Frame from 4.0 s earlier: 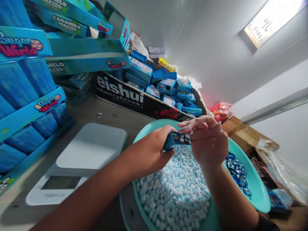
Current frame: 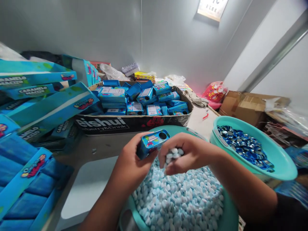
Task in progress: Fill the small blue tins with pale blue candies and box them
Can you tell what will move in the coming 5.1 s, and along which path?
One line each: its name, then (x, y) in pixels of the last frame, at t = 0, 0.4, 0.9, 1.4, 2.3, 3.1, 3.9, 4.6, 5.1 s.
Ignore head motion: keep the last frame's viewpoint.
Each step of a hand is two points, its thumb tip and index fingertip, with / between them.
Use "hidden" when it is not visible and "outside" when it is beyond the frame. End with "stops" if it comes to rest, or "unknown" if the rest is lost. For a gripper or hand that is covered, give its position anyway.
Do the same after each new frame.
small blue candy tin: (153, 143) (166, 157) (166, 156) (165, 154) (162, 151) (151, 141) (140, 139) (92, 174) (91, 174)
handful of pale blue candies: (173, 156) (178, 130) (175, 135) (174, 138) (172, 139) hidden hidden hidden hidden
left hand: (159, 151)/(154, 135) (164, 167)/(168, 153) (164, 169)/(167, 156) (165, 166)/(168, 150) (163, 160)/(165, 145) (158, 148)/(152, 134) (150, 141)/(137, 131) (97, 178)/(76, 171) unknown
right hand: (167, 176)/(163, 171) (172, 123)/(173, 125) (170, 124)/(173, 125) (173, 124)/(175, 126) (174, 124)/(174, 132) (172, 120)/(167, 123) (157, 139)/(159, 142) (161, 125)/(157, 122) (168, 110)/(170, 107)

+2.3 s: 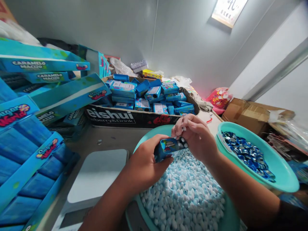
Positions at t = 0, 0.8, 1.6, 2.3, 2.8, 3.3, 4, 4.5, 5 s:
small blue candy tin: (169, 148) (159, 137) (149, 134) (102, 162) stops
small blue candy tin: hidden hidden hidden hidden hidden (179, 152) (162, 143) (154, 140) (154, 138)
left hand: (170, 157)/(172, 142) (166, 144)/(160, 131) (159, 137)/(146, 126) (106, 167)/(86, 157) unknown
right hand: (187, 123)/(186, 130) (184, 118)/(178, 121) (165, 136)/(165, 140) (168, 123)/(164, 120) (175, 110)/(176, 107) (187, 149)/(181, 141) outside/(152, 216) (167, 171)/(159, 162) (166, 144)/(158, 147)

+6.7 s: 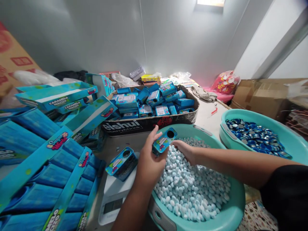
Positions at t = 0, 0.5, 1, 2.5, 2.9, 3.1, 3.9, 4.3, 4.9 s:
small blue candy tin: (165, 141) (154, 136) (168, 141) (177, 149) stops
handful of pale blue candies: (175, 154) (176, 144) (194, 143) (195, 122) stops
left hand: (169, 147)/(158, 128) (162, 139)/(152, 130) (167, 148)/(164, 137) (174, 158)/(177, 148) (174, 157)/(176, 146) (173, 157)/(176, 147) (173, 156)/(174, 144) stops
right hand: (167, 145)/(162, 155) (173, 132)/(165, 139) (191, 131)/(183, 133) (197, 110)/(189, 110) (201, 109)/(191, 109) (200, 108)/(191, 110) (198, 107)/(192, 110) stops

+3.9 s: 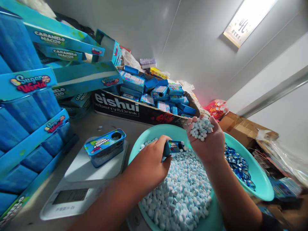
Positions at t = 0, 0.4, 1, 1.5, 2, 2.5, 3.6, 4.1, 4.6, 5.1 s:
small blue candy tin: (173, 148) (173, 148) (173, 148) (174, 148) (173, 148) (174, 147) (174, 143) (173, 141) stops
handful of pale blue candies: (201, 128) (201, 129) (202, 129) (201, 130) (195, 132) (194, 127) (183, 139) hidden hidden hidden
left hand: (169, 156)/(173, 144) (168, 155)/(172, 143) (169, 156)/(172, 144) (169, 156)/(173, 143) (168, 156)/(173, 144) (169, 155)/(173, 143) (170, 150)/(172, 138) (170, 148)/(171, 135) stops
right hand: (209, 117)/(203, 117) (210, 118)/(205, 118) (211, 116)/(205, 118) (212, 115)/(205, 119) (210, 116)/(201, 119) (211, 115)/(201, 122) (198, 128)/(185, 125) (198, 127)/(185, 127) (179, 128)/(177, 132) (177, 133)/(174, 136)

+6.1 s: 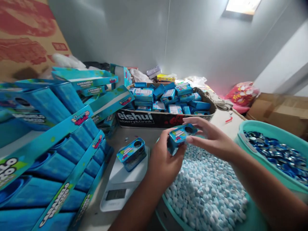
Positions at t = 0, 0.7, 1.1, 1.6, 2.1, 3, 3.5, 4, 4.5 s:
small blue candy tin: (132, 154) (102, 171) (147, 153) (177, 124) (143, 162) outside outside outside outside
small blue candy tin: (182, 137) (148, 130) (134, 156) stops
left hand: (185, 144)/(179, 131) (115, 169)/(85, 148) (155, 160)/(149, 126) (190, 143)/(202, 142) (148, 164)/(135, 150) outside/(79, 220) outside outside outside
right hand: (187, 138)/(183, 122) (148, 137)/(156, 124) (158, 127)/(153, 132) (183, 123)/(178, 129) (181, 123)/(171, 132) (178, 165)/(179, 167) (175, 160)/(175, 162) (171, 154)/(171, 157) (131, 143)/(132, 140)

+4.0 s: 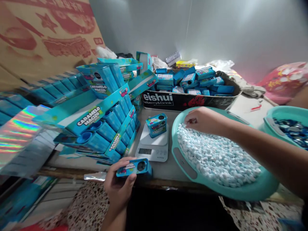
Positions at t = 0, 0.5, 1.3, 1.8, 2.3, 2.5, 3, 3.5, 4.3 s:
left hand: (134, 171)/(128, 165) (134, 170)/(128, 165) (134, 174)/(127, 168) (133, 176)/(128, 169) (132, 173)/(127, 167) (133, 172)/(127, 167) (132, 177)/(126, 171) stops
right hand: (188, 126)/(188, 128) (158, 112)/(158, 111) (162, 108)/(159, 109) unknown

